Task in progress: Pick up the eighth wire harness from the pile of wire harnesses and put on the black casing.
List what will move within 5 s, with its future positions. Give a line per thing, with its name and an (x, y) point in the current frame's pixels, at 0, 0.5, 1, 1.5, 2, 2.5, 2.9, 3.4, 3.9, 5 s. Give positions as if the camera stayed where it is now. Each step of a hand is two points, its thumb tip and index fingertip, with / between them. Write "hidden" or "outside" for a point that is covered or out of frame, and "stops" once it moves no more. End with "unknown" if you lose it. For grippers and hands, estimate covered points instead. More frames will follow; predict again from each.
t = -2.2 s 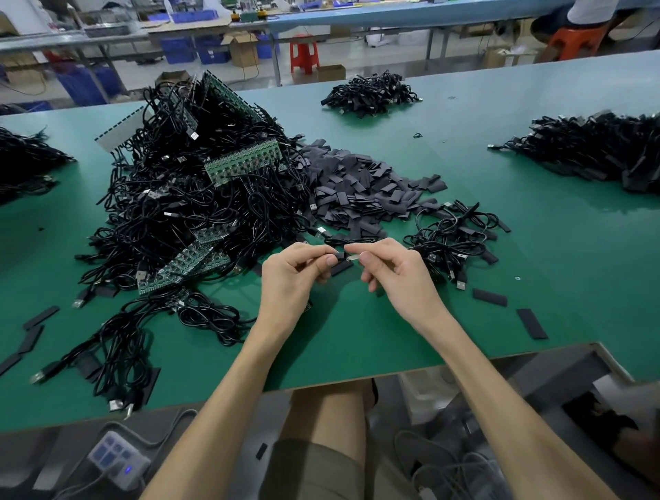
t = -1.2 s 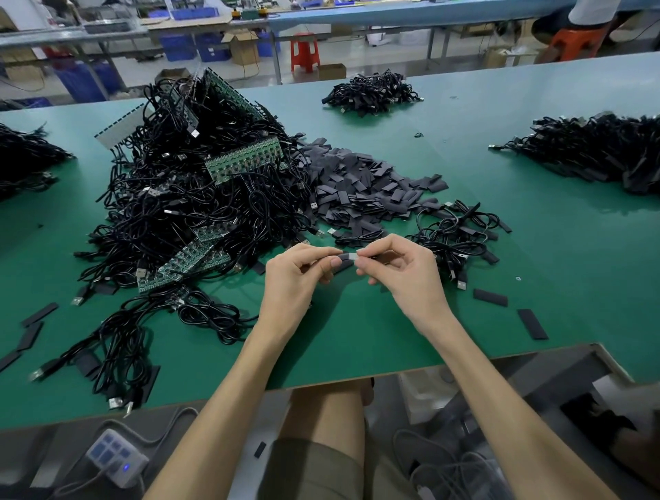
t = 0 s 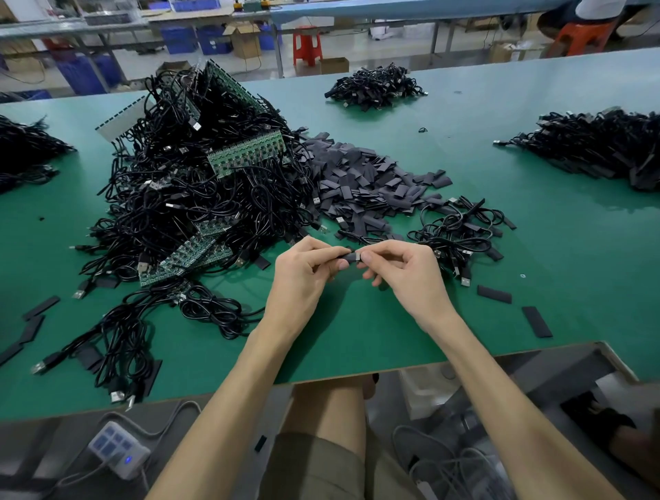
black USB wire harness: (365, 233) (365, 234) (365, 232) (365, 233) (365, 232) (364, 231) (363, 229) (368, 223) (378, 206) (447, 223)
flat black casing sleeve: (350, 257) (352, 258) (350, 257) (348, 257) (347, 257) (346, 257) (345, 266) (348, 269) (369, 255) hidden
left hand: (341, 259)/(344, 249) (345, 262)/(347, 250) (346, 262)/(347, 248) (344, 260)/(346, 249) (347, 261)/(347, 250) (347, 263)/(348, 252) (359, 274)/(357, 264) (352, 274)/(354, 264) (362, 266)/(361, 253) (342, 266)/(348, 259)
right hand: (365, 257)/(359, 256) (362, 261)/(363, 259) (363, 262)/(362, 256) (363, 262)/(363, 260) (363, 260)/(365, 258) (363, 259)/(362, 255) (359, 266)/(356, 254) (382, 232)/(375, 216) (385, 229)/(401, 191) (414, 229)/(433, 183)

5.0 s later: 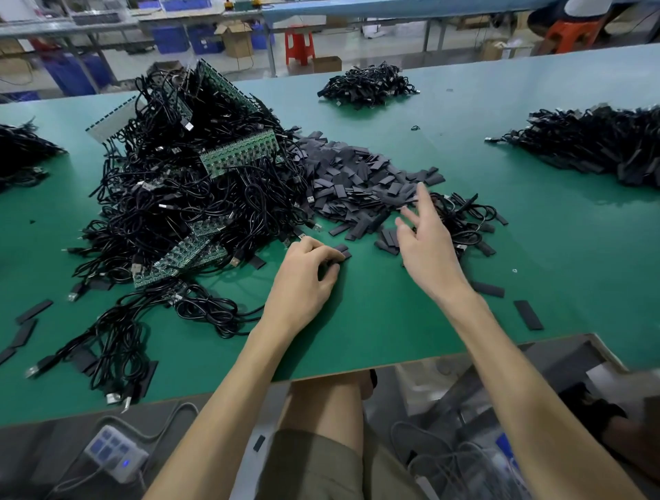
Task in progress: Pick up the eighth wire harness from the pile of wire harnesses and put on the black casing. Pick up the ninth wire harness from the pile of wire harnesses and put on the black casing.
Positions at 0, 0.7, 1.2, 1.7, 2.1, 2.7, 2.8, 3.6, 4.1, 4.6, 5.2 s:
black USB wire harness: (210, 307) (210, 307) (210, 307) (244, 328) (219, 301) (242, 299) (243, 298) (245, 297) (246, 299) (284, 288) (297, 252)
flat black casing sleeve: (344, 255) (343, 256) (350, 261) (360, 258) (360, 266) (363, 268) (364, 268) (365, 269) (364, 271) (365, 260) (368, 246)
black USB wire harness: (203, 306) (203, 306) (203, 306) (238, 333) (210, 309) (234, 307) (235, 307) (237, 307) (236, 308) (248, 312) (202, 325)
black USB wire harness: (220, 316) (220, 316) (220, 316) (249, 334) (214, 313) (240, 313) (241, 312) (242, 311) (241, 313) (242, 317) (187, 333)
left hand: (337, 263)/(342, 256) (339, 260)/(334, 251) (343, 256)/(341, 256) (295, 281)/(286, 275) (314, 305)/(299, 291) (332, 269)/(334, 267) (331, 269)/(334, 265) (334, 275)/(333, 274) (329, 257)/(330, 259) (364, 255)/(366, 253) (306, 250)/(307, 250)
right hand: (407, 225)/(424, 179) (360, 261)/(353, 238) (348, 264)/(349, 260) (354, 258)/(342, 247) (343, 264)/(335, 270) (341, 271)/(343, 276) (341, 272)/(344, 276) (341, 274)/(345, 279) (334, 276)/(337, 278) (357, 278)/(334, 256) (357, 248)/(347, 244)

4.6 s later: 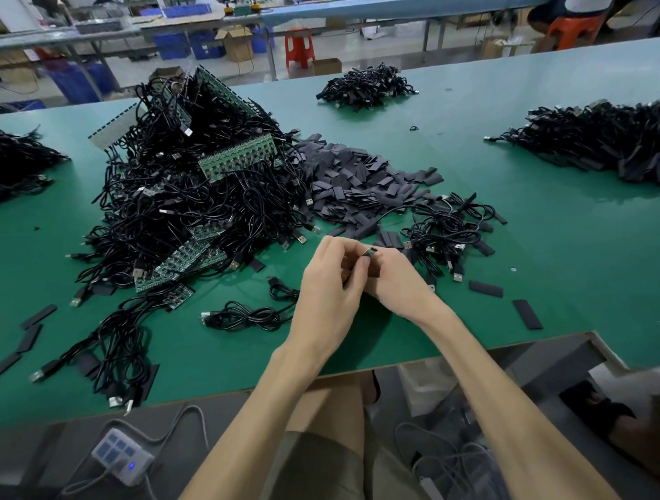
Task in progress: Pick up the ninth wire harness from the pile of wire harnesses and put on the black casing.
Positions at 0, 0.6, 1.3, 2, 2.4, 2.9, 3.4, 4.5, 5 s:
black USB wire harness: (283, 292) (296, 255) (350, 323) (322, 329) stops
flat black casing sleeve: (364, 262) (366, 248) (369, 247) (366, 251) (364, 252) (367, 251) (367, 259) (366, 262) (359, 266)
black USB wire harness: (247, 315) (202, 330) stops
black USB wire harness: (242, 321) (188, 337) stops
left hand: (362, 258)/(363, 255) (304, 253)/(305, 253) (344, 251)/(349, 251) (330, 257)/(338, 253) (329, 259)/(340, 257) (330, 255)/(341, 252) (332, 257)/(341, 254) (333, 258)/(342, 253) (331, 262)/(342, 256)
right hand: (356, 280)/(333, 259) (355, 250)/(345, 247) (361, 252)/(363, 237) (359, 254)/(356, 246) (363, 255)/(359, 249) (356, 256)/(354, 239) (351, 257)/(350, 251) (354, 263)/(349, 254) (350, 270)/(343, 250)

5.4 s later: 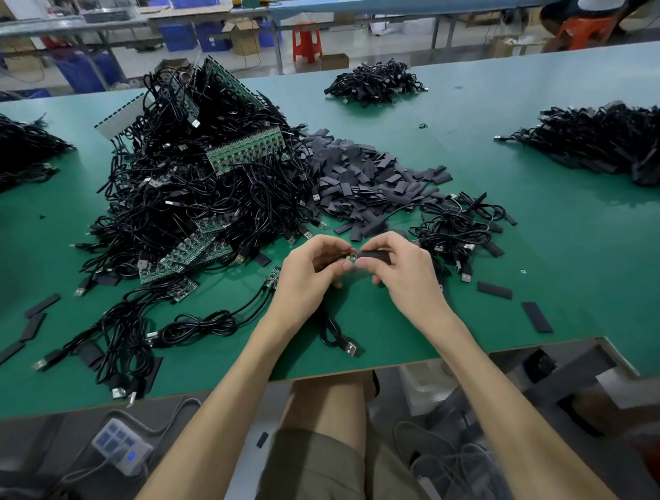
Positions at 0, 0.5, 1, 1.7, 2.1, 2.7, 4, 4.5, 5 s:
black USB wire harness: (328, 325) (328, 325) (323, 322) (323, 318) (322, 321) (321, 320) (339, 279) (432, 204) (463, 221)
flat black casing sleeve: (373, 256) (374, 257) (369, 254) (376, 250) (374, 253) (372, 255) (404, 230) (444, 178) hidden
left hand: (348, 263)/(347, 252) (352, 265)/(353, 263) (348, 256)/(350, 256) (348, 256)/(350, 249) (352, 258)/(354, 253) (347, 258)/(348, 260) (356, 266)/(355, 255) (416, 184)/(409, 201) (438, 220)/(427, 210)
right hand: (359, 262)/(365, 251) (359, 262)/(363, 258) (359, 252)/(357, 258) (364, 251)/(360, 249) (363, 255)/(360, 253) (357, 261)/(357, 255) (396, 228)/(396, 219) (352, 265)/(353, 259) (369, 273)/(363, 279)

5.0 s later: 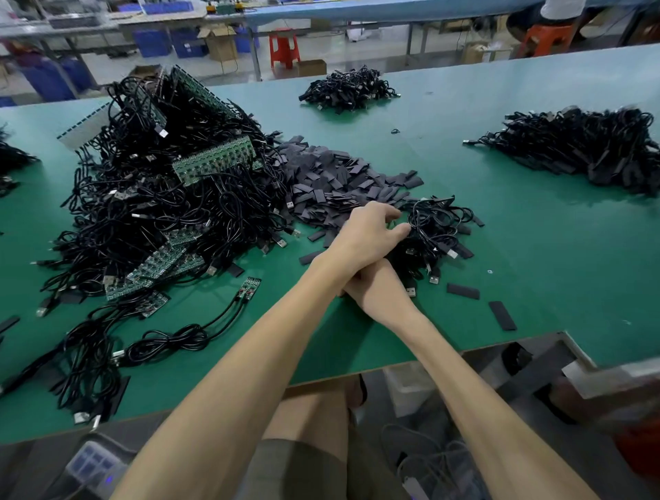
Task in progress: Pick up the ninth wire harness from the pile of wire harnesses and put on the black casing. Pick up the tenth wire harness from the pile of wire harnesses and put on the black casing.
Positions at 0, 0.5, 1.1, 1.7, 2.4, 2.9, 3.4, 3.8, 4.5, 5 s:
black USB wire harness: (431, 225) (448, 225) stops
black USB wire harness: (180, 338) (180, 338) (161, 343) (214, 314) (220, 313) (227, 296) (294, 286) (304, 272) (318, 279) (336, 271)
black USB wire harness: (165, 345) (165, 345) (151, 351) (213, 317) (218, 315) (265, 321) (294, 319) (294, 319) (289, 294) (275, 296)
left hand: (408, 224)/(399, 215) (403, 225)/(421, 214) (271, 285)/(246, 276) (318, 265)/(316, 265) (318, 278)/(319, 272) (303, 237)/(308, 226) (335, 225)/(332, 215) (305, 247)/(316, 242) (308, 294)/(309, 277) (298, 291)/(292, 284)
right hand: (344, 279)/(338, 285) (344, 273)/(335, 286) (333, 266)/(331, 263) (318, 279)/(316, 274) (327, 278)/(338, 285) (307, 283)/(307, 270) (307, 275)/(308, 252) (336, 251)/(335, 253) (376, 226)/(369, 234) (411, 224)/(402, 229)

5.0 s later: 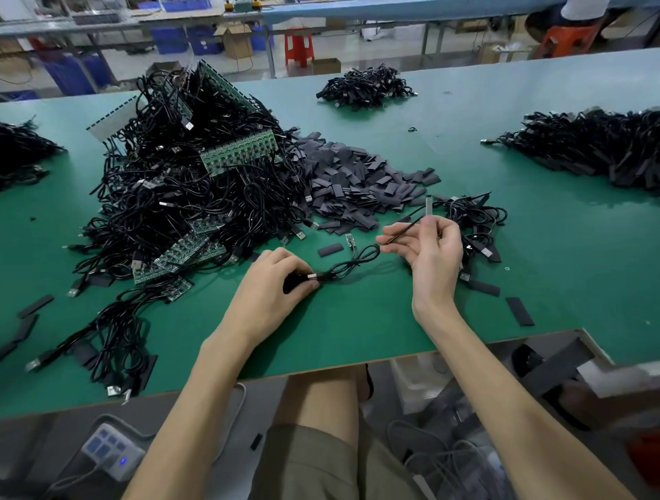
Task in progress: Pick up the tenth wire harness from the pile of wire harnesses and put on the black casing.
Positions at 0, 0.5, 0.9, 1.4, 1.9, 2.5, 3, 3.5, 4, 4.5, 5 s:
black USB wire harness: (360, 258) (362, 281) (359, 285) (354, 291) (362, 299) (360, 299) (366, 295) (366, 294) stops
black USB wire harness: (300, 279) (229, 272) (242, 275) stops
flat black casing sleeve: (330, 249) (293, 254) (288, 257) (282, 243) (341, 257) (332, 254) (337, 263) (344, 266) (351, 263) (351, 262) (344, 252)
left hand: (316, 280)/(310, 274) (298, 262)/(292, 250) (292, 258)/(280, 250) (289, 244)/(288, 242) (346, 265)/(349, 251) (343, 260)/(341, 243) (349, 266)/(352, 249) (354, 276)/(351, 243) (358, 270)/(353, 253) (357, 269)/(355, 245) (349, 259)/(351, 244)
right hand: (430, 218)/(421, 223) (399, 221)/(395, 232) (391, 224)/(388, 235) (375, 232)/(377, 241) (363, 239)/(367, 248) (359, 244)/(364, 248) (351, 257)/(368, 237) (346, 264)/(364, 238) (356, 252)/(373, 234) (357, 250)/(372, 235) (387, 224)/(366, 234)

